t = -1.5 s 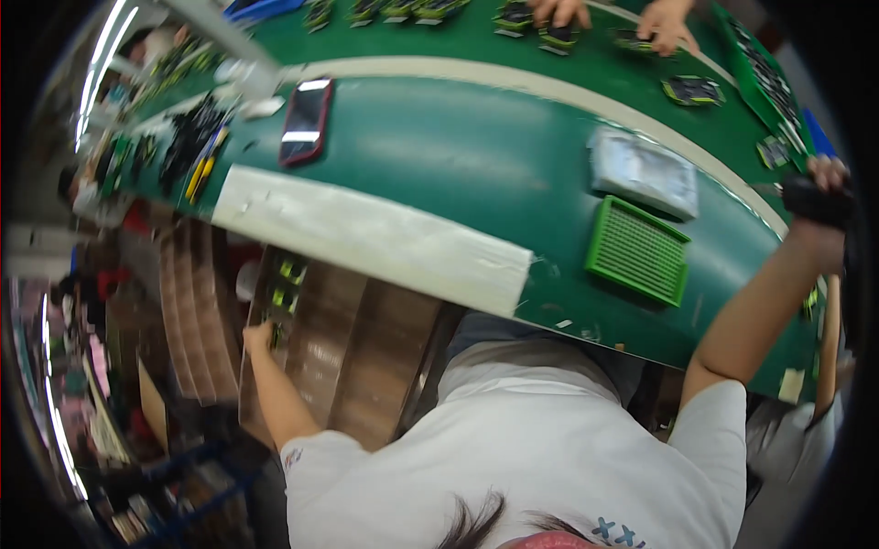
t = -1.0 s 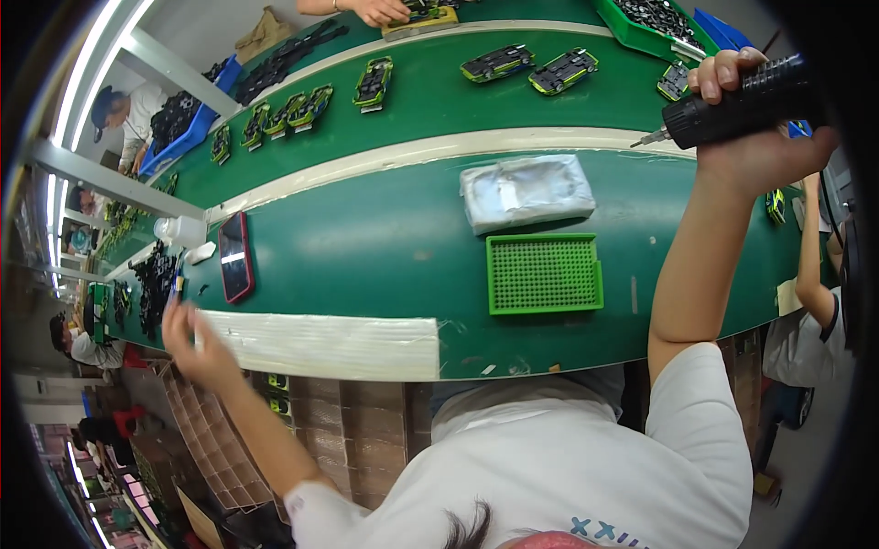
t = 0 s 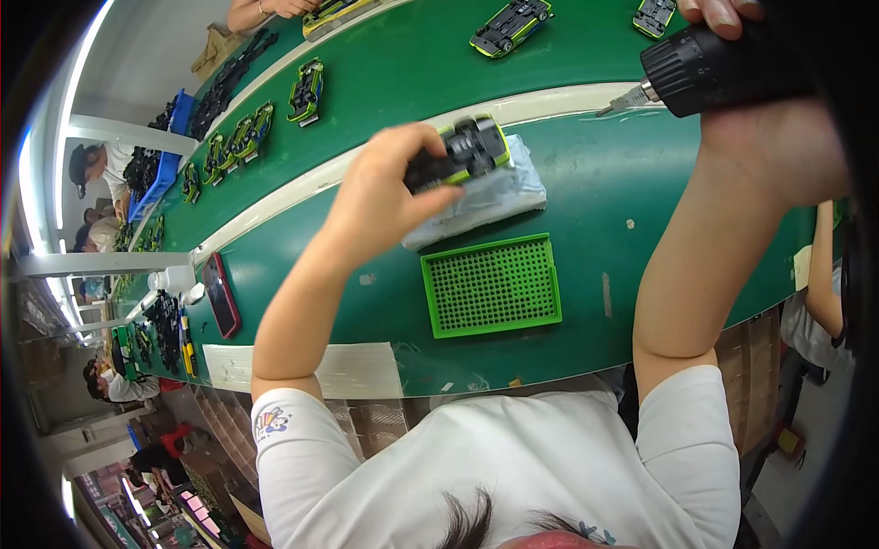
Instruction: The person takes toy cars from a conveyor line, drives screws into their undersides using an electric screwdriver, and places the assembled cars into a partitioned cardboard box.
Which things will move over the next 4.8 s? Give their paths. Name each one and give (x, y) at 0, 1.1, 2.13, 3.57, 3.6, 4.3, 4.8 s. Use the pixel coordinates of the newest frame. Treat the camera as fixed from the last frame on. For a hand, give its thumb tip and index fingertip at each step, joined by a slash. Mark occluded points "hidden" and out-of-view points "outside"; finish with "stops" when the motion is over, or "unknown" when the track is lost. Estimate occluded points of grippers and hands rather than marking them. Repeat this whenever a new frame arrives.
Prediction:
black electric screwdriver: (728, 69) (550, 231) (542, 232) (513, 99) (513, 102) (526, 86) (531, 205)
lime green toy car: (455, 154) (459, 183) (455, 183) (461, 188) (461, 188) (458, 187) (452, 186)
left hand: (449, 184)/(429, 145) (464, 205)/(450, 173) (465, 202)/(452, 173) (464, 215)/(450, 185) (463, 215)/(450, 186) (466, 202)/(449, 179) (468, 198)/(449, 174)

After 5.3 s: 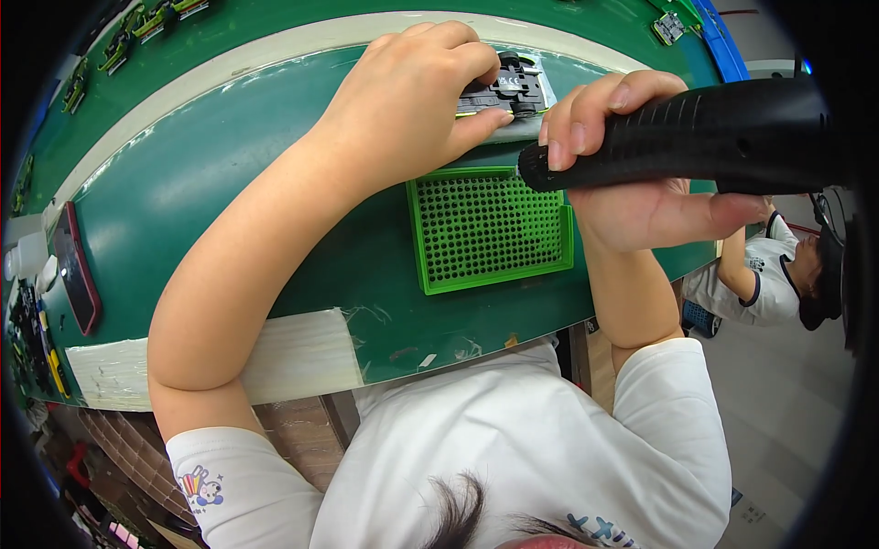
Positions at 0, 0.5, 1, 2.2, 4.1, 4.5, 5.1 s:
black electric screwdriver: (676, 136) (691, 144) (699, 134) outside hidden hidden (803, 126)
lime green toy car: (478, 89) (475, 93) (452, 92) (461, 99) (175, 435) (228, 445) hidden
left hand: (486, 110)/(475, 77) (460, 65)/(444, 19) (423, 148)/(383, 53) (425, 147)/(400, 74) (190, 443)/(167, 444) (209, 437)/(206, 451) (125, 91)/(120, 69)
right hand: (759, 257)/(622, 102) (750, 265)/(608, 105) (791, 297)/(666, 88) unknown

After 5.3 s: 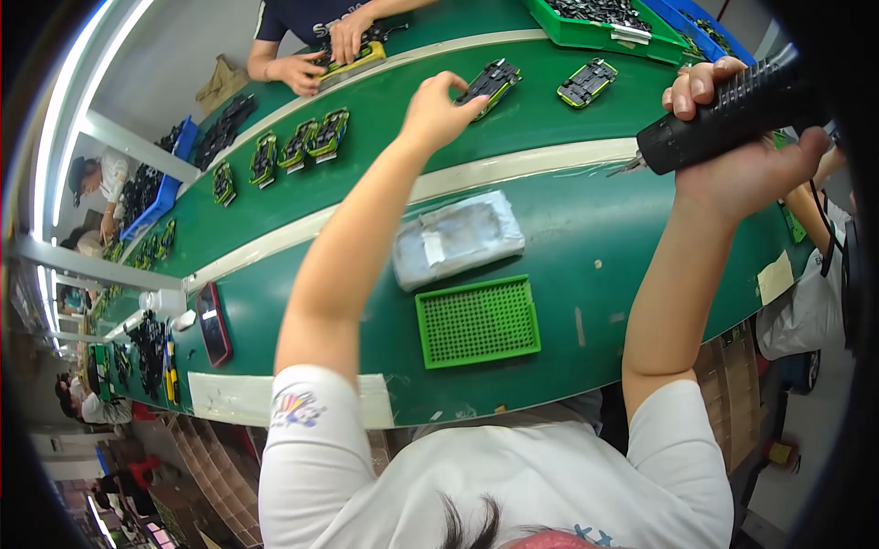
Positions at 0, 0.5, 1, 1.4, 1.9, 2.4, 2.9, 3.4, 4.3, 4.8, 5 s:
black electric screwdriver: (721, 115) (705, 123) (645, 120) (517, 141) (498, 165) (590, 165) (542, 278) (533, 279) (535, 265) (520, 147) (537, 139)
lime green toy car: (488, 88) (498, 103) (455, 230) (453, 231) (457, 236) (469, 231) (473, 219) (474, 219) (477, 218) (475, 234) (474, 233)
left hand: (479, 107)/(455, 90) (500, 131)/(483, 105) (449, 259)/(438, 228) (416, 230)/(408, 205) (437, 234)/(427, 216) (436, 238)/(439, 229) (438, 245)/(443, 225) unknown
right hand: (816, 143)/(711, 70) (785, 135)/(701, 93) (735, 106)/(636, 89) (474, 162)/(506, 161) (480, 225)/(504, 196) (632, 115)/(551, 137) (644, 365)/(503, 250) (626, 369)/(490, 258) (654, 349)/(488, 233) (599, 179)/(487, 124) (662, 184)/(496, 129)

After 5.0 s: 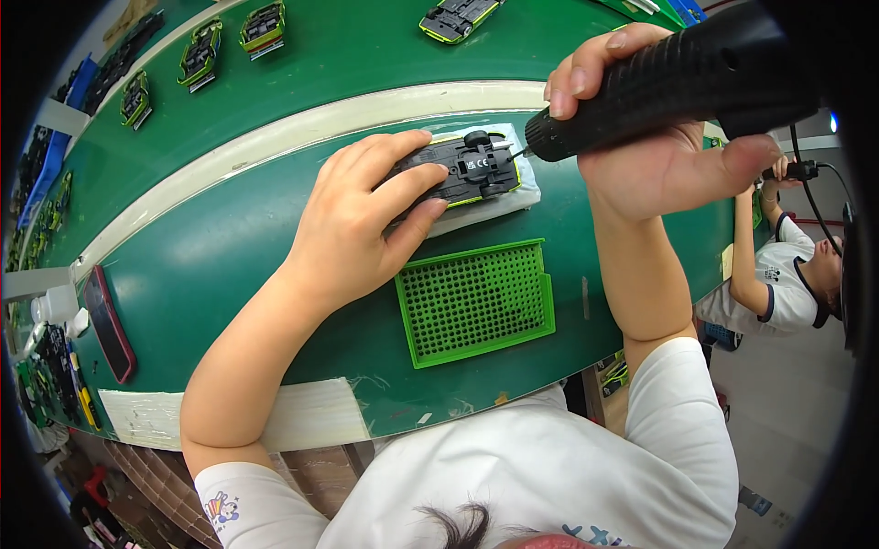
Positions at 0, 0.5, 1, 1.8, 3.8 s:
black electric screwdriver: (666, 89) (647, 82) (627, 89) (640, 221) (466, 45)
right hand: (779, 208)/(620, 51) (750, 138)/(604, 53) (751, 126)/(553, 54) (735, 313)/(568, 193) (711, 64)/(378, 23)

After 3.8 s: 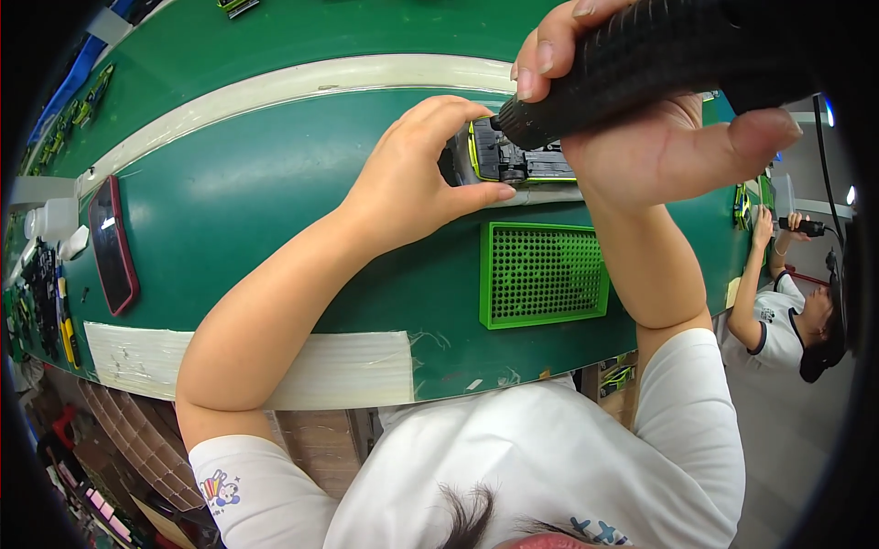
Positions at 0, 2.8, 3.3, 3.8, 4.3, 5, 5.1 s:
black electric screwdriver: (646, 62) (754, 150) (816, 209) (812, 197) (749, 148) (720, 252) (718, 250)
lime green toy car: (538, 151) (240, 488) hidden hidden hidden hidden hidden
lime green toy car: hidden outside outside outside (484, 104) (515, 125) (516, 126)
left hand: (501, 190)/(482, 112) (226, 463)/(220, 476) (77, 343)/(65, 335) (544, 8)/outside (544, 143)/(543, 93) (533, 175)/(540, 130) (533, 174)/(540, 129)

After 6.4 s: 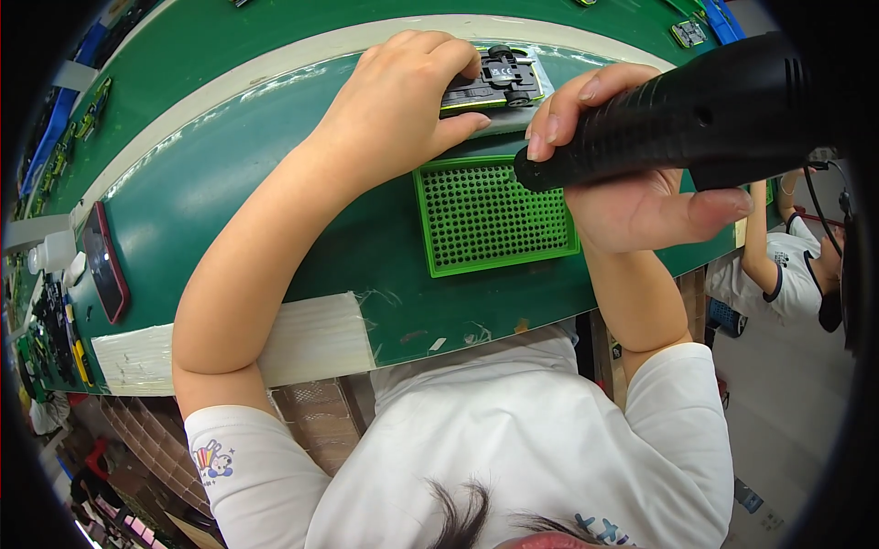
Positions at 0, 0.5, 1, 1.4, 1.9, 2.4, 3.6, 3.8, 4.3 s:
black electric screwdriver: (666, 121) (700, 23) outside (669, 18) (617, 21) (603, 112) (643, 97) (634, 95) (661, 98)
lime green toy car: (475, 81) (478, 96) (480, 96) (480, 104) (473, 83) (474, 80) (462, 85) (447, 85) (453, 82)
left hand: (471, 114)/(462, 73) (471, 117)/(459, 80) (467, 116)/(459, 78) (466, 125)/(458, 85) (470, 106)/(456, 68) (481, 104)/(466, 74) (473, 73)/(443, 37) (430, 103)/(399, 49) (419, 137)/(390, 55)

